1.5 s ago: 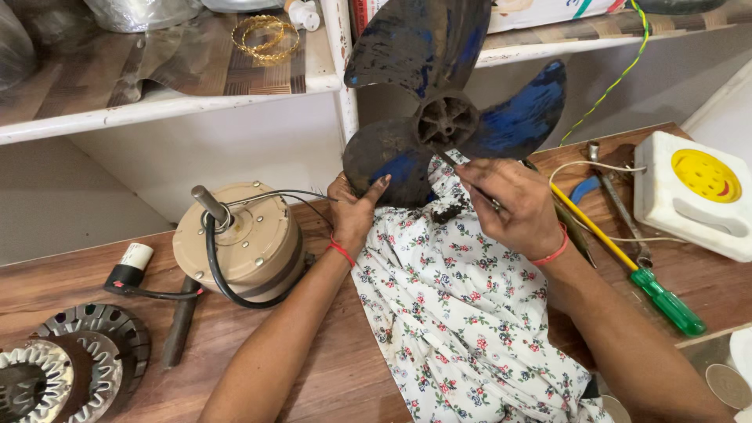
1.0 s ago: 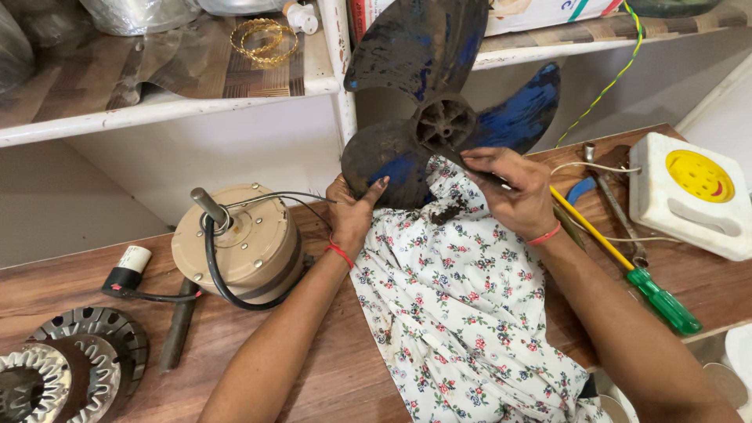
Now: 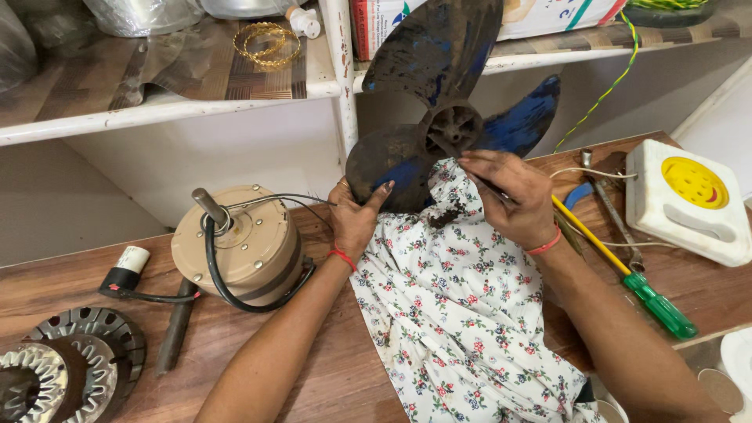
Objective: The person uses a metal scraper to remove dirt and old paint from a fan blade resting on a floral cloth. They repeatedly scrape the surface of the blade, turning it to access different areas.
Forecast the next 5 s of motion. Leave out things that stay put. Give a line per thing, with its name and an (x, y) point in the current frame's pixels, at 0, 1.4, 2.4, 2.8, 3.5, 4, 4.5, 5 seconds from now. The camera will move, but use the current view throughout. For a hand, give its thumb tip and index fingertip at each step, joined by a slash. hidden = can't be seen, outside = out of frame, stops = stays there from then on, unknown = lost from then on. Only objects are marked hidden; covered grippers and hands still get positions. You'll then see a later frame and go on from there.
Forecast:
dirty blue fan blade: (451, 126) (451, 124) (448, 123) (446, 121) (447, 123) (453, 119) (434, 139) (428, 146)
flat metal scraper: (482, 180) (474, 155) (477, 145) (476, 150) (479, 160) (500, 170) (486, 196) (487, 187)
left hand: (390, 185)/(381, 175) (390, 183)/(381, 174) (387, 184)/(379, 172) (385, 184)/(378, 174) (386, 183)/(379, 173) (371, 165)/(356, 149) (364, 178)/(342, 161) (419, 207)/(378, 153)
right hand: (475, 176)/(468, 163) (466, 160)/(466, 155) (478, 147)/(472, 145) (476, 154)/(471, 151) (479, 170)/(472, 158) (499, 176)/(495, 170) (482, 208)/(478, 196) (469, 203)/(470, 194)

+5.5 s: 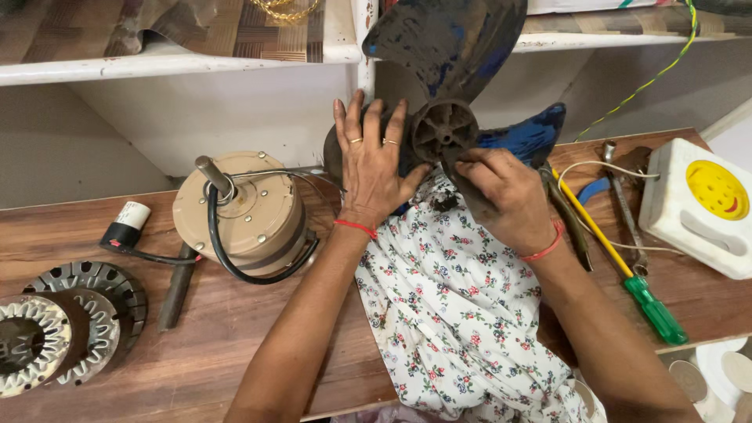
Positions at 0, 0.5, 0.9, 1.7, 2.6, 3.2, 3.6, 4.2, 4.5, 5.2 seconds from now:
flat metal scraper: (470, 188) (474, 169) (483, 174) (503, 159) (495, 163) (493, 170) (449, 189) (423, 202) (456, 188) (505, 140)
left hand: (425, 169)/(400, 104) (426, 165)/(413, 106) (424, 163)/(409, 104) (423, 164)/(408, 105) (423, 165)/(408, 106) (425, 164)/(409, 106) (423, 165)/(410, 106) (425, 166)/(410, 107) (425, 169)/(412, 106) (415, 174)/(415, 128)
right hand: (465, 184)/(462, 166) (476, 167)/(462, 147) (489, 174)/(469, 154) (483, 164)/(482, 154) (476, 159)/(477, 150) (483, 165)/(481, 156) (459, 182)/(447, 162) (440, 195)/(435, 170) (475, 189)/(451, 168) (482, 154)/(487, 153)

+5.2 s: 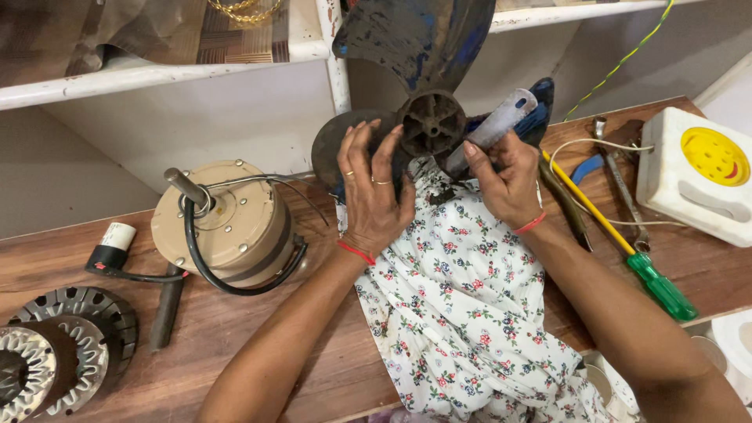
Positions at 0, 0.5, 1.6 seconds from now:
flat metal scraper: (491, 132) (519, 118) (512, 138)
left hand: (404, 174)/(398, 126) (416, 186)/(412, 149) (419, 166)/(396, 108)
right hand: (470, 148)/(474, 146) (502, 128)/(501, 131) (486, 135)/(497, 125)

